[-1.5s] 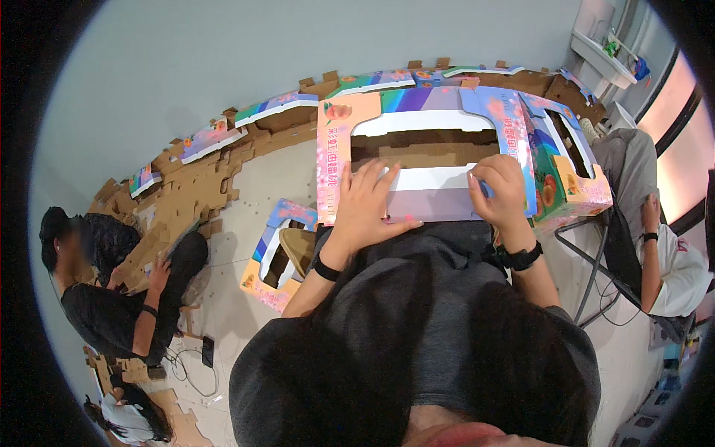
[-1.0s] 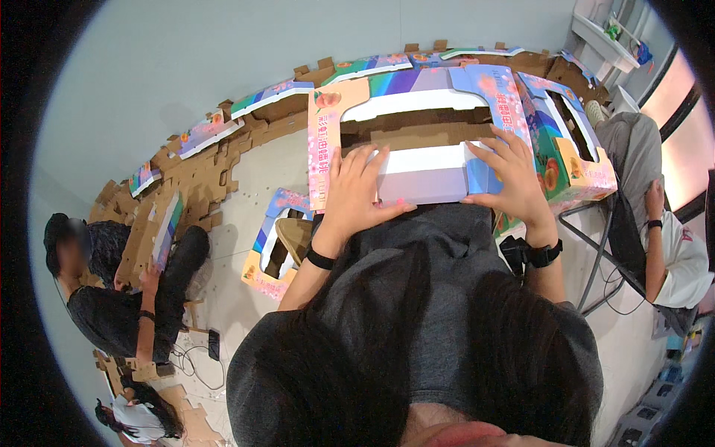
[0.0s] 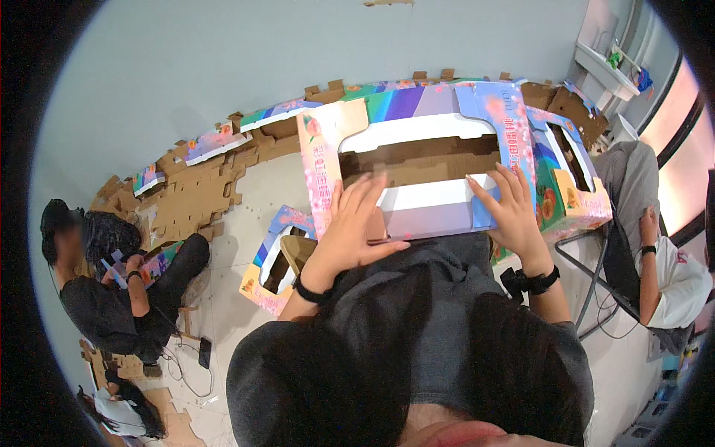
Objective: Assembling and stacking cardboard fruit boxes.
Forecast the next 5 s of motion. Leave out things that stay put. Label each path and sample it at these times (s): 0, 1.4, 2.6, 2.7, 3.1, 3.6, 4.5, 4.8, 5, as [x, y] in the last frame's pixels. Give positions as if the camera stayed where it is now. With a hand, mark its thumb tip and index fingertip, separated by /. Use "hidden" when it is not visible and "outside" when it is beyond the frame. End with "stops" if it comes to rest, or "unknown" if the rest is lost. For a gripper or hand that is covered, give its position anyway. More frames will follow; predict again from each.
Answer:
colorful cardboard peach box: [418, 163] [386, 146] [408, 143] [403, 136] [379, 135] [459, 132] [608, 152] [586, 152] [572, 146]
left hand: [402, 246]/[382, 177] [330, 246]/[300, 188] [343, 268]/[310, 189] [342, 254]/[308, 184] [336, 246]/[299, 185] [388, 225]/[321, 166] [232, 209]/[229, 199] [243, 207]/[238, 197] [235, 206]/[229, 199]
right hand: [493, 217]/[471, 180] [489, 181]/[482, 159] [477, 122]/[452, 98] [455, 124]/[440, 106] [367, 212]/[406, 123] [384, 224]/[384, 170] [572, 179]/[587, 151] [561, 173]/[570, 142] [551, 164]/[558, 133]

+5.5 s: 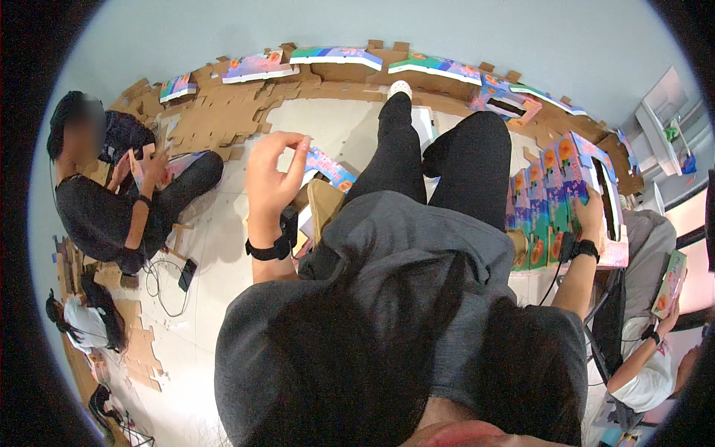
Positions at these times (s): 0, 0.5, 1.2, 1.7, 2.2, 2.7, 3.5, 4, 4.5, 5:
colorful cardboard peach box: [179, 168] [179, 168] [179, 168] [179, 168] [268, 171] [295, 176] [296, 168] [417, 31] [512, 146] [488, 145]
left hand: [305, 143]/[302, 141] [319, 158]/[318, 151] [291, 154]/[284, 136] [294, 229]/[288, 228] [257, 177]/[254, 187] [295, 197]/[280, 180] [299, 197]/[279, 179] [310, 140]/[285, 112] [415, 202]/[423, 170] [434, 195]/[418, 156]
right hand: [576, 198]/[586, 183] [531, 165]/[537, 165] [479, 197]/[506, 209] [477, 205]/[501, 223] [477, 205]/[499, 224] [476, 205]/[498, 224] [476, 205]/[493, 223] [489, 202]/[500, 200] [500, 198]/[518, 172] [488, 180]/[504, 159]

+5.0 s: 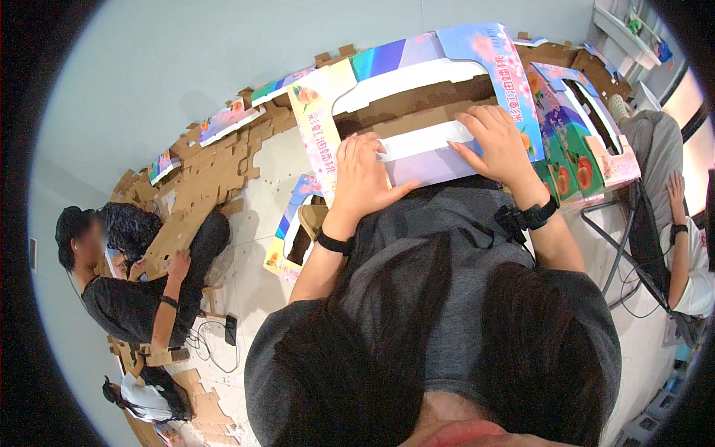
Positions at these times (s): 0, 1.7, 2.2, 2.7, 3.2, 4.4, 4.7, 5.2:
colorful cardboard peach box: [416, 114] [425, 103] [423, 113] [408, 111] [406, 114] [432, 108] [423, 115] [427, 115]
left hand: [411, 180]/[380, 150] [399, 165]/[397, 154] [398, 173]/[398, 159] [399, 176]/[408, 154] [319, 133]/[362, 116] [333, 119]/[356, 101] [327, 124]/[350, 103] [322, 124]/[346, 102]
right hand: [455, 145]/[462, 118] [488, 111]/[481, 74] [464, 95]/[472, 45] [486, 101]/[488, 70] [493, 127]/[499, 92] [495, 129]/[501, 75] [487, 164]/[492, 110] [472, 148]/[453, 133]

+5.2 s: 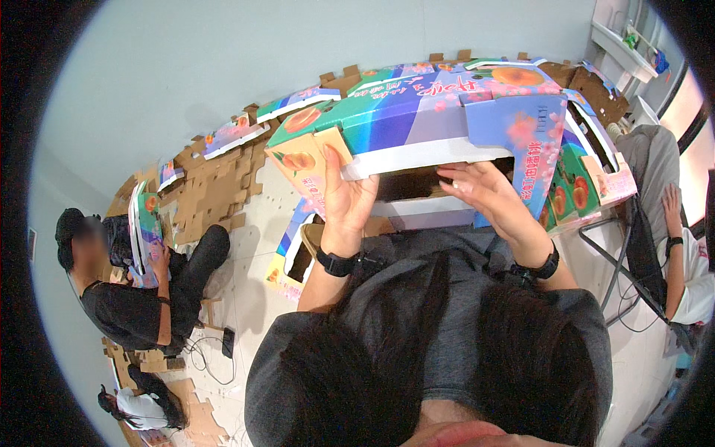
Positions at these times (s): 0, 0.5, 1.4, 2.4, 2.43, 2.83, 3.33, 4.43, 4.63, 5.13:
colorful cardboard peach box: [418, 148] [426, 142] [444, 172] [413, 132] [416, 133] [427, 181] [572, 109] [601, 131] stops
left hand: [322, 150]/[344, 129] [321, 155]/[345, 132] [322, 213]/[359, 163] [393, 188]/[410, 158] [399, 194]/[410, 160] [371, 239]/[384, 199] [423, 240]/[439, 222] [327, 183]/[339, 176] stops
right hand: [464, 176]/[446, 160] [497, 134]/[470, 114] [558, 183]/[522, 134] [509, 153]/[467, 144] [510, 151]/[467, 144] [521, 152]/[481, 137] [589, 148]/[597, 117] [575, 125]/[587, 101] [575, 124]/[588, 101] [568, 118]/[581, 98]

